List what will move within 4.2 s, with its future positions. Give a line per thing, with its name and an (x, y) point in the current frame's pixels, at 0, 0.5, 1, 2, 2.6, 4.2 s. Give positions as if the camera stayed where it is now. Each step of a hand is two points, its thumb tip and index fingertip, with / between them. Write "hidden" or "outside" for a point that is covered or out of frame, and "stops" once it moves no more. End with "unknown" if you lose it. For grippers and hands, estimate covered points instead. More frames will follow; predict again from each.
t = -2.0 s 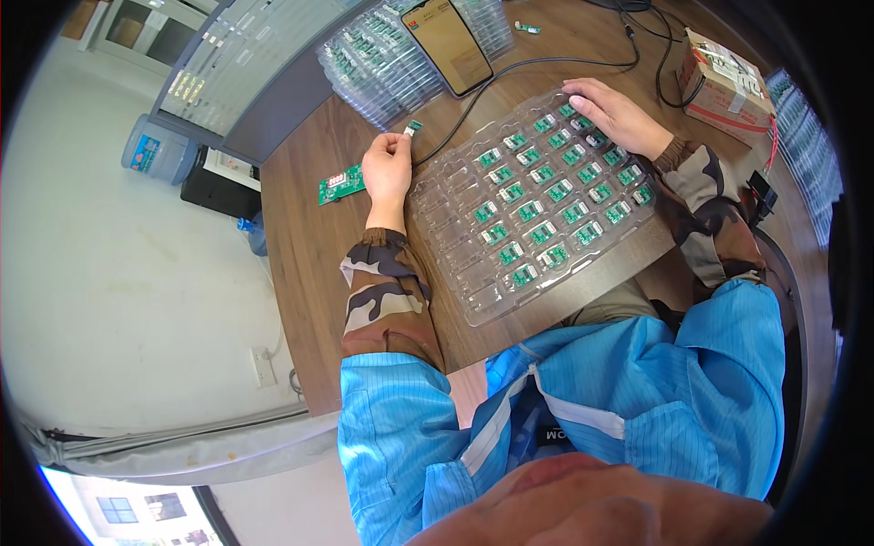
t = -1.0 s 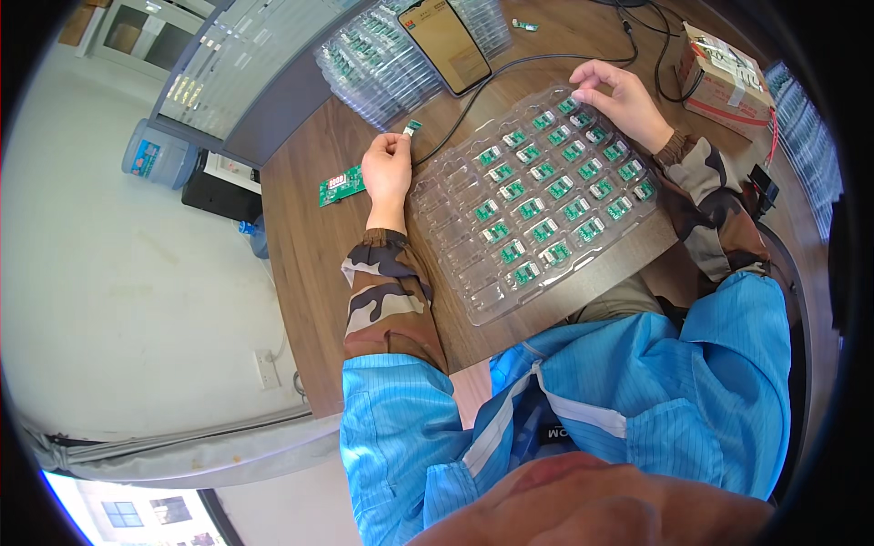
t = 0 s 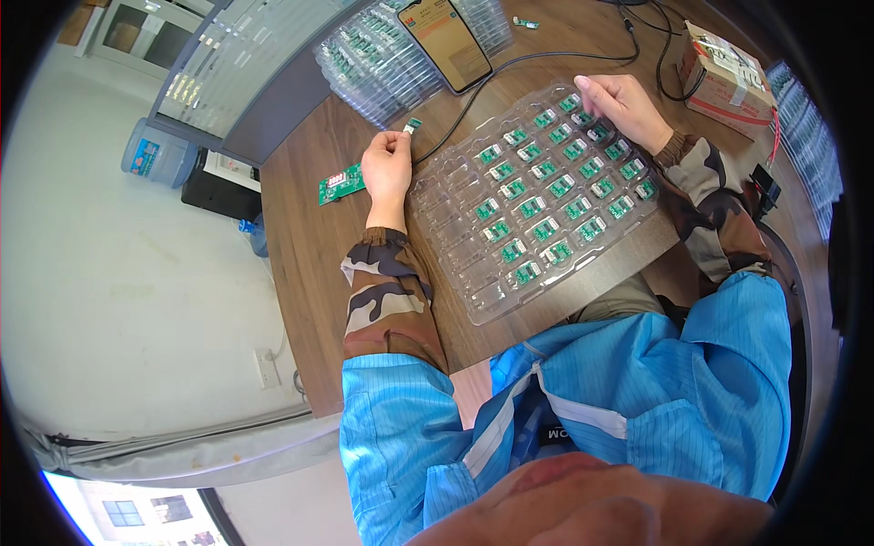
right hand: (579, 83)/(594, 110) (714, 161)/(715, 143) (756, 186)/(753, 170) (755, 172)/(753, 162) (750, 168)/(751, 164) (748, 168)/(751, 163)

